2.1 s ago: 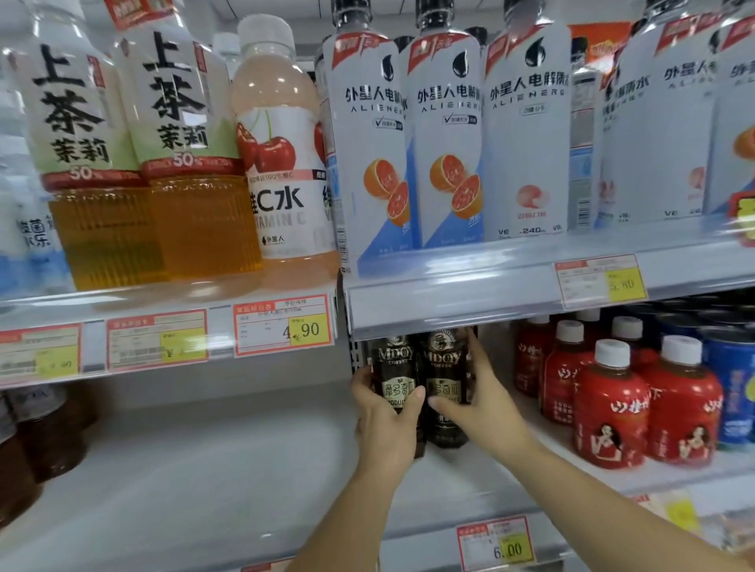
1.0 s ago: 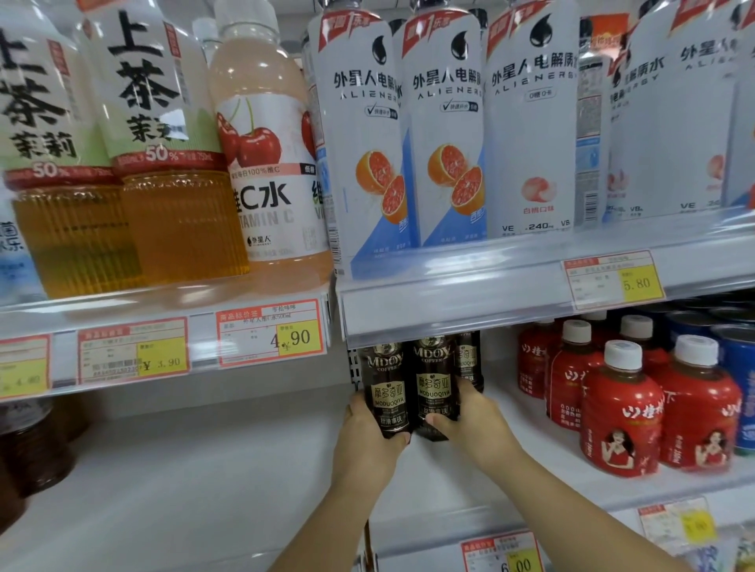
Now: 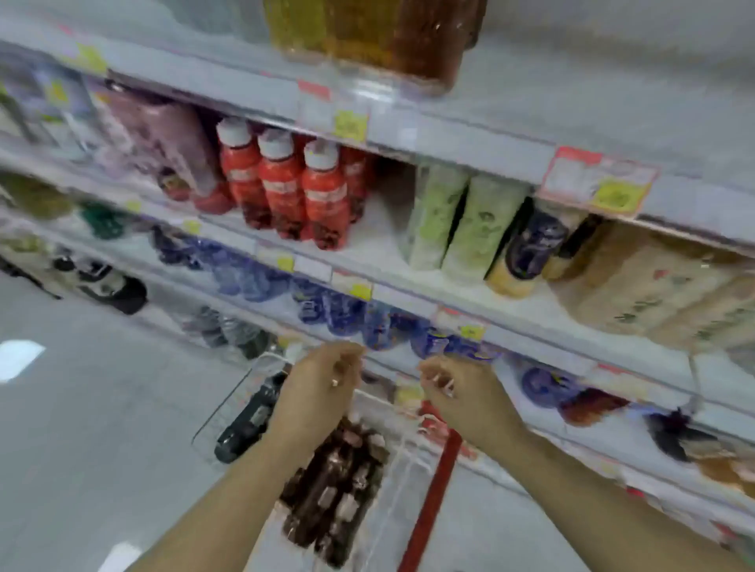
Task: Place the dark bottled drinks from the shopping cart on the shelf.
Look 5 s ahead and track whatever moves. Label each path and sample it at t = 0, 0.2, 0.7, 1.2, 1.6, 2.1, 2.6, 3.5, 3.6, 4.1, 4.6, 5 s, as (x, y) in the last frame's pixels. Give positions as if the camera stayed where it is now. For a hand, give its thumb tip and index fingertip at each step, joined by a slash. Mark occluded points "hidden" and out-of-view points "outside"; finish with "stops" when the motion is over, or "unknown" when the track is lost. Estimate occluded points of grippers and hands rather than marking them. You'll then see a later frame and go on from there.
dark coffee bottle with brown cap: hidden (257, 388) (267, 399) (265, 405) (286, 379) (459, 275) outside outside outside outside outside outside
dark coffee bottle with brown cap: (319, 462) (319, 462) (319, 462) (315, 450) (337, 403) (541, 329) outside outside outside outside outside outside
left hand: (353, 364)/(363, 350) (266, 412)/(276, 400) (259, 424)/(247, 402) (259, 432)/(245, 408) (283, 413)/(265, 381) (451, 348)/(420, 261) outside outside outside outside outside outside
right hand: (423, 379)/(415, 374) (354, 414)/(353, 401) (327, 439)/(352, 420) (300, 419)/(328, 423) (320, 393)/(345, 362) (531, 303)/(575, 227) outside outside outside outside outside outside

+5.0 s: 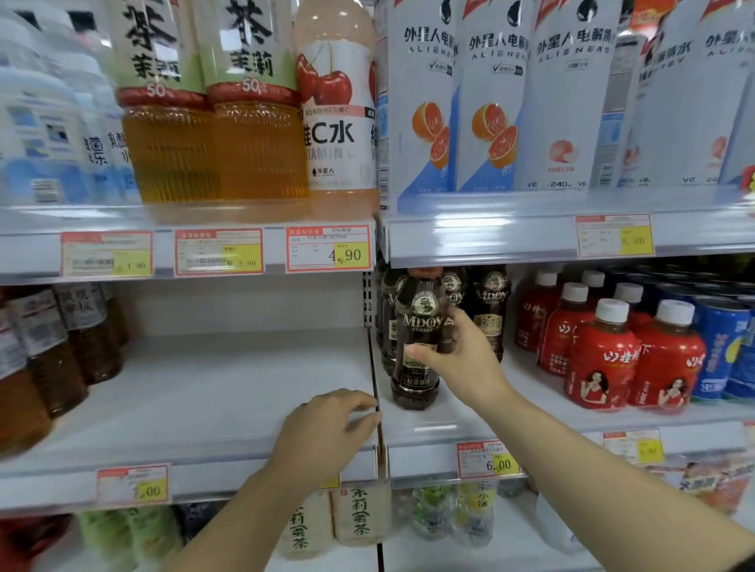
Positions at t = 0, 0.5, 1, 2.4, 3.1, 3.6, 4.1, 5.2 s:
dark coffee bottle with brown cap: (418, 340) (407, 339) (399, 331) stops
dark coffee bottle with brown cap: hidden hidden hidden outside outside outside (367, 489) (361, 434)
dark coffee bottle with brown cap: hidden hidden hidden outside outside (262, 566) (539, 398) (446, 335)
left hand: (380, 406)/(382, 397) (375, 403)/(384, 401) outside/(197, 556) outside outside outside (376, 494)/(357, 442) (363, 443)/(350, 400)
right hand: (403, 348)/(427, 308) (390, 347)/(417, 315) (218, 560)/(209, 551) outside outside (242, 547)/(254, 467) (549, 376)/(609, 335) (448, 291)/(472, 268)

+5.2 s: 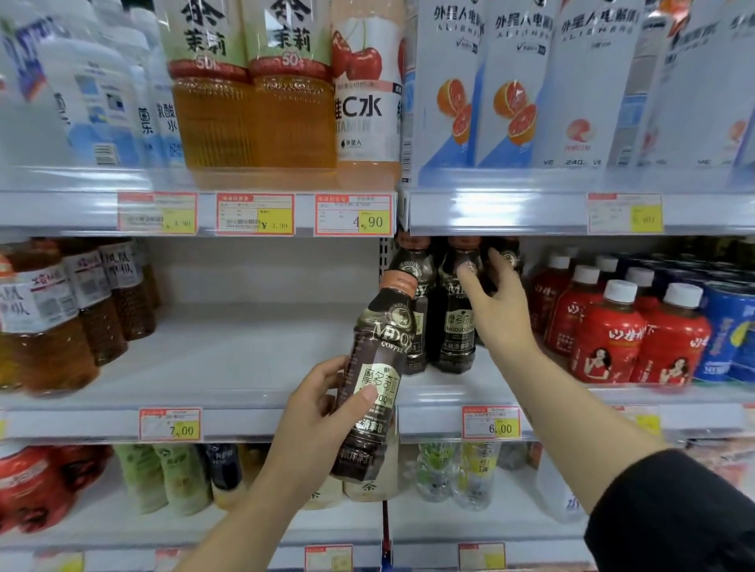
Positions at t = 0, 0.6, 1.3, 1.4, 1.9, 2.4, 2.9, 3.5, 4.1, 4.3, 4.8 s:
dark coffee bottle with brown cap: (375, 377) (540, 331) (507, 307) (507, 308) (503, 304) stops
dark coffee bottle with brown cap: outside outside outside outside outside outside outside outside (326, 467) (465, 385) (593, 322)
left hand: (376, 390)/(364, 356) (478, 361)/(479, 322) (437, 347)/(398, 280) (439, 347)/(398, 280) (295, 464)/(303, 430) outside outside outside (265, 548)/(248, 472) (390, 453)/(380, 384) (449, 360)/(416, 295)
right hand: (460, 264)/(484, 244) (508, 354)/(538, 299) (489, 312)/(510, 277) (486, 312)/(508, 280) (324, 478)/(314, 479) outside outside outside (279, 467)/(331, 427) (436, 393)/(478, 356) (559, 325)/(611, 282)

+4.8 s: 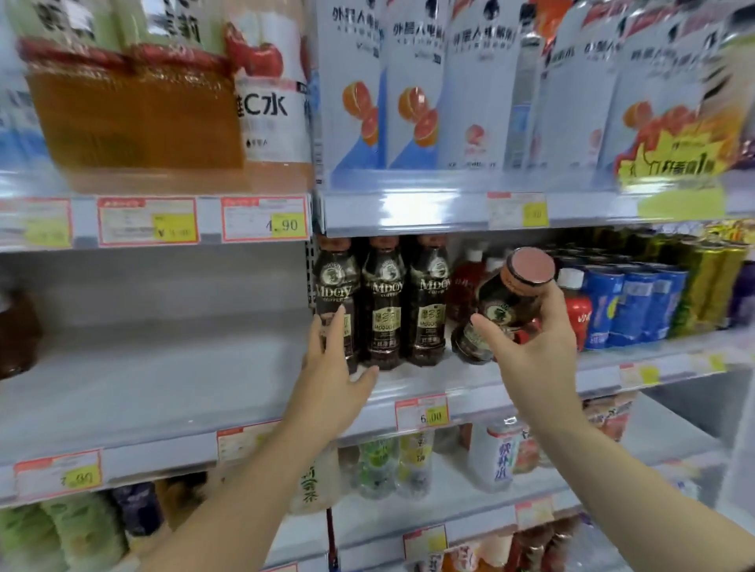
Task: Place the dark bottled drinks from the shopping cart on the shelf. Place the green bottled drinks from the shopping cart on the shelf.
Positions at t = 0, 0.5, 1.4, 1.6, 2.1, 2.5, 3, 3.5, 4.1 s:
dark coffee bottle with brown cap: (500, 309) (472, 303) hidden hidden hidden hidden hidden hidden hidden
left hand: (377, 359)/(341, 297) (380, 364)/(349, 305) outside outside outside outside outside outside outside
right hand: (471, 315)/(511, 272) (457, 287)/(499, 243) outside outside outside outside outside outside outside

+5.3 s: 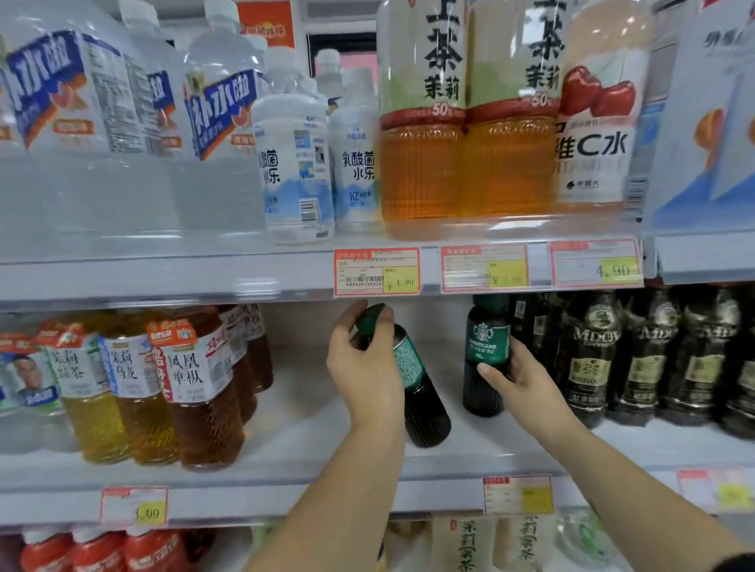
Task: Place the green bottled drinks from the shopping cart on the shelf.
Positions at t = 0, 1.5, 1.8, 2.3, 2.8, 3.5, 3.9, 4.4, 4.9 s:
green Starbucks Americano bottle: (486, 354) (491, 353) (492, 353) (485, 347) (482, 341) (483, 338) (488, 317) stops
green Starbucks Americano bottle: (407, 375) (433, 357) (439, 354) (443, 346) (442, 340) (445, 338) (447, 315) stops
left hand: (385, 306)/(369, 296) (454, 394)/(429, 363) (465, 387)/(430, 363) (455, 383)/(437, 349) (453, 377)/(435, 347) (462, 384)/(443, 349) outside/(339, 552) outside outside
right hand: (477, 365)/(483, 331) (479, 384)/(495, 349) (481, 385)/(496, 347) (481, 376)/(497, 346) (477, 369)/(497, 343) (478, 382)/(497, 344) outside outside outside

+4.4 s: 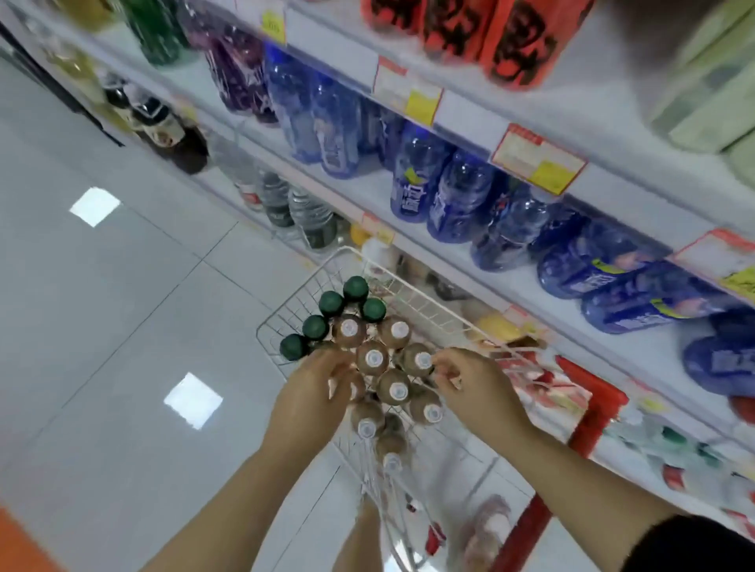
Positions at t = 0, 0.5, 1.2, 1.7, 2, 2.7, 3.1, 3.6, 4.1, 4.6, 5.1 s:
green Starbucks Americano bottle: (332, 305) (332, 305) (328, 298) (324, 298) (416, 264) hidden hidden hidden hidden hidden hidden
green Starbucks Americano bottle: (373, 311) (373, 311) (371, 308) (382, 300) (500, 285) hidden hidden hidden hidden hidden hidden
left hand: (347, 375)/(359, 359) (322, 347)/(325, 326) (331, 304)/(331, 280) (341, 303)/(328, 273) (463, 258)/(431, 194) unknown
right hand: (437, 374)/(429, 363) (391, 343)/(389, 314) (373, 316)/(373, 285) (385, 307)/(387, 277) (496, 253)/(518, 227) unknown

